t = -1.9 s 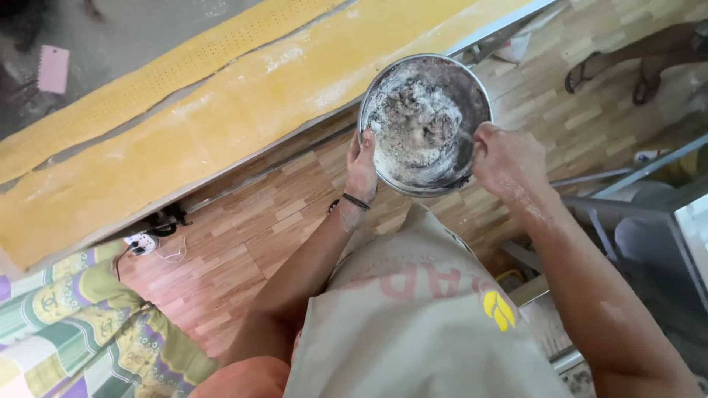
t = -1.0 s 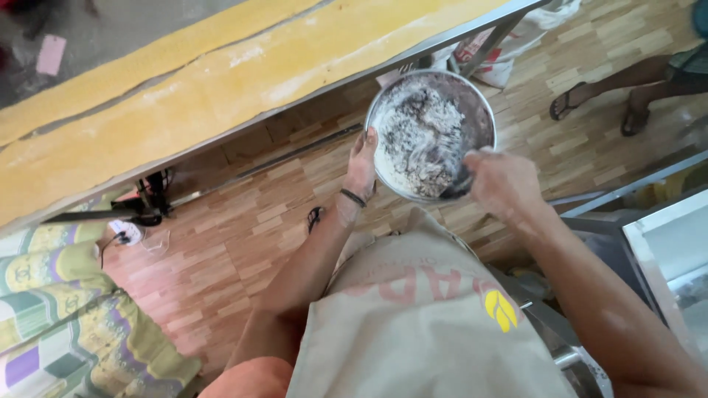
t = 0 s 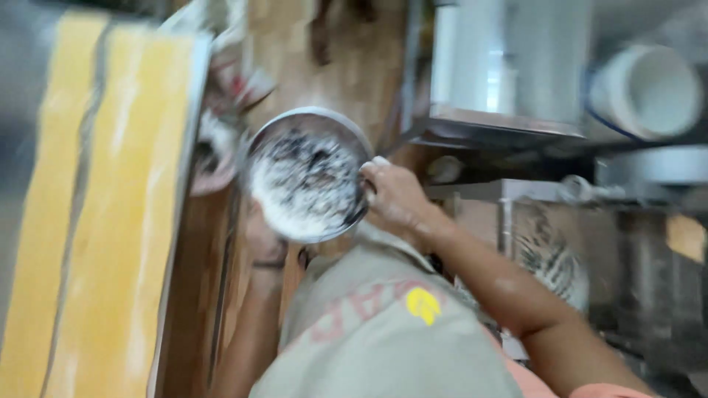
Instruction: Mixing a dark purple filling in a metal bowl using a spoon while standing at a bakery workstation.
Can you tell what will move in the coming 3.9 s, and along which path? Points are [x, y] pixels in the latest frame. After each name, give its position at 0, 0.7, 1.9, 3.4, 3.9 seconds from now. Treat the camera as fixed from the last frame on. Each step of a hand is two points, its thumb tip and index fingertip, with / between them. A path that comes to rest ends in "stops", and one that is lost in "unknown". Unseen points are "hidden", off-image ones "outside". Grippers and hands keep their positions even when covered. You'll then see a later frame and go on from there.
metal mixing bowl with purple filling: [309, 175] [368, 102] [475, 63] [587, 75] [591, 78]
metal spoon: [347, 175] hidden [511, 84] [621, 99] hidden
left hand: [267, 209]/[269, 203] [336, 108]/[342, 104] [444, 45]/[439, 52] [561, 57]/[552, 65] [564, 61]/[555, 66]
right hand: [361, 186]/[366, 182] [562, 123]/[557, 124] [504, 90]/[505, 96] [650, 61]/[637, 74] [642, 64]/[628, 53]

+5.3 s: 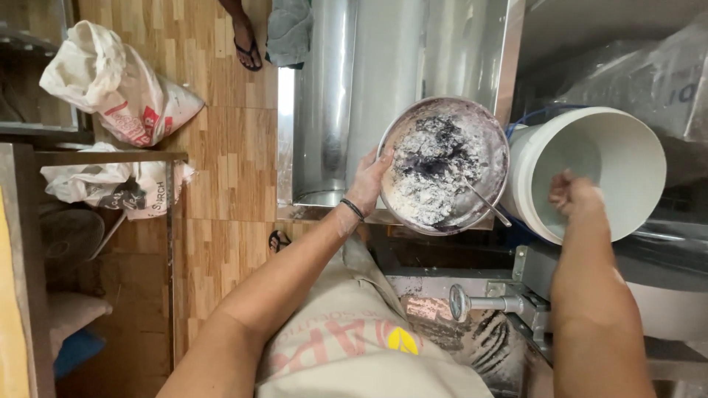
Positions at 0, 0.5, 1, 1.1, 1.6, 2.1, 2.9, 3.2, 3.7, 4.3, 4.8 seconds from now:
metal mixing bowl with purple filling: [444, 166] [450, 164] [448, 156] [448, 156] [398, 145] [296, 183] [141, 358] [107, 392] [110, 374] outside [96, 382]
metal spoon: [485, 201] [490, 202] [494, 198] [494, 199] [444, 188] [349, 202] [113, 311] [139, 362] [157, 375] [142, 340] [131, 372]
left hand: [392, 151]/[403, 145] [398, 151]/[408, 144] [392, 143]/[405, 137] [389, 141]/[406, 136] [341, 144]/[353, 132] [238, 194]/[255, 185] [80, 384]/[96, 350] outside/[72, 386] outside/[88, 381] outside outside/[88, 389]
right hand: [563, 172]/[565, 174] [538, 148]/[528, 152] [591, 147]/[553, 145] [606, 159]/[576, 141] [561, 181]/[591, 167] [459, 180]/[463, 159] [146, 317]/[152, 315] [163, 368]/[152, 360] [183, 384]/[181, 376] [149, 350]/[161, 332] [151, 379]/[155, 372]

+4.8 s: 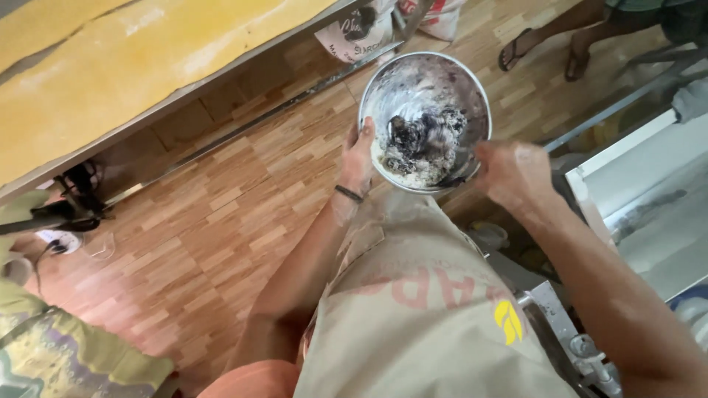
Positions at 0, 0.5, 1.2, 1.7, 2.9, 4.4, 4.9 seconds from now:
metal mixing bowl with purple filling: [425, 123] [426, 126] [414, 125] [400, 114] [405, 119] [252, 97] [221, 89]
metal spoon: [462, 148] [478, 131] [443, 140] [434, 166] [420, 147] [277, 96] [230, 104]
left hand: [375, 119]/[369, 114] [378, 118]/[371, 110] [370, 120]/[361, 114] [355, 131]/[342, 119] [352, 125]/[348, 122] [206, 135]/[203, 125] [174, 127]/[180, 120]
right hand: [480, 170]/[490, 170] [472, 153]/[497, 143] [464, 158]/[472, 154] [443, 186]/[446, 189] [444, 172]/[441, 172] [300, 104]/[303, 102] [249, 112]/[259, 107]

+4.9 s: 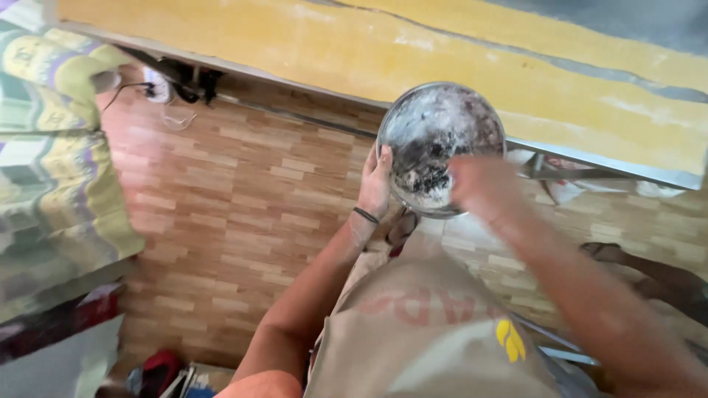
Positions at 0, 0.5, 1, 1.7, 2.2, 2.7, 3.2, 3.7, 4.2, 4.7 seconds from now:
metal mixing bowl with purple filling: [441, 149] [457, 121] [441, 113] [382, 93] [382, 84] [384, 95] [363, 87] [350, 84] [354, 83] [356, 97]
metal spoon: [441, 167] [475, 100] [450, 60] [436, 82] [442, 111] [443, 78] [408, 127] [416, 100] [415, 102] [370, 134]
left hand: [388, 144]/[385, 135] [394, 126]/[390, 114] [377, 106]/[379, 93] [323, 85]/[327, 78] [325, 102]/[322, 88] [335, 108]/[334, 101] [325, 109]/[310, 98] [315, 104]/[304, 92] [316, 107]/[305, 92] [318, 125]/[309, 113]
right hand: [452, 186]/[457, 186] [496, 90]/[501, 90] [466, 43]/[469, 52] [467, 90]/[464, 85] [461, 118]/[456, 115] [469, 86]/[465, 93] [427, 140]/[425, 143] [432, 115]/[443, 120] [437, 121]/[443, 122] [382, 139]/[385, 146]

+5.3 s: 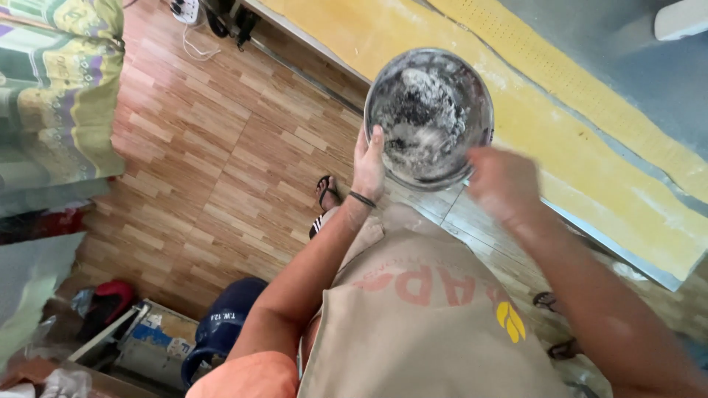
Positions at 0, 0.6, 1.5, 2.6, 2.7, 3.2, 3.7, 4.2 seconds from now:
metal mixing bowl with purple filling: [429, 119] [430, 108] [449, 111] [436, 110] [441, 107] [448, 124] [449, 118] [458, 120]
metal spoon: [451, 154] [432, 160] [461, 159] [457, 146] [447, 149] [481, 112] [462, 158] [496, 112]
left hand: [376, 127]/[372, 111] [377, 110]/[373, 94] [391, 116]/[385, 106] [383, 110]/[378, 98] [379, 115]/[377, 104] [385, 120]/[386, 111] [390, 114]/[387, 105] [401, 111]/[397, 100]
right hand: [471, 177]/[469, 165] [463, 188]/[459, 184] [475, 181]/[477, 182] [472, 165]/[471, 172] [465, 167]/[465, 173] [501, 135]/[503, 142] [491, 182]/[483, 179] [509, 134]/[506, 139]

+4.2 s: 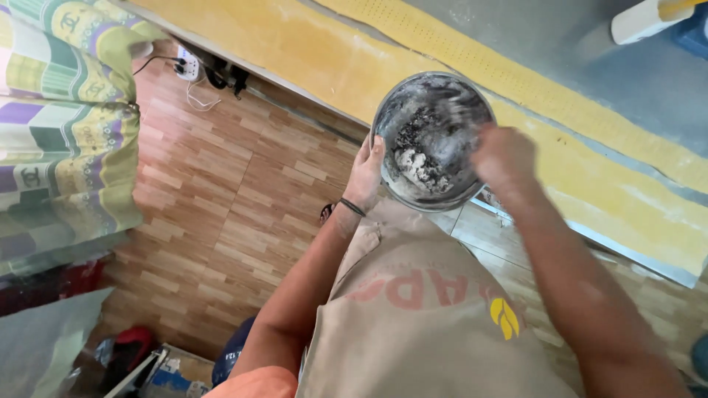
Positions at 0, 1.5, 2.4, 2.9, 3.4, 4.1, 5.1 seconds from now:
metal mixing bowl with purple filling: [433, 142] [424, 175] [476, 202] [492, 212] [497, 265] [576, 384] outside
metal spoon: [467, 130] [423, 183] [488, 236] [489, 243] [543, 267] outside outside
left hand: [378, 140]/[375, 130] [371, 175]/[370, 161] [428, 189]/[420, 178] [457, 177]/[442, 171] [474, 224]/[466, 212] [553, 344]/[542, 324] outside/[620, 388]
right hand: [481, 149]/[481, 154] [442, 197]/[437, 199] [502, 264]/[500, 255] [503, 263]/[500, 264] [545, 302]/[543, 300] outside outside

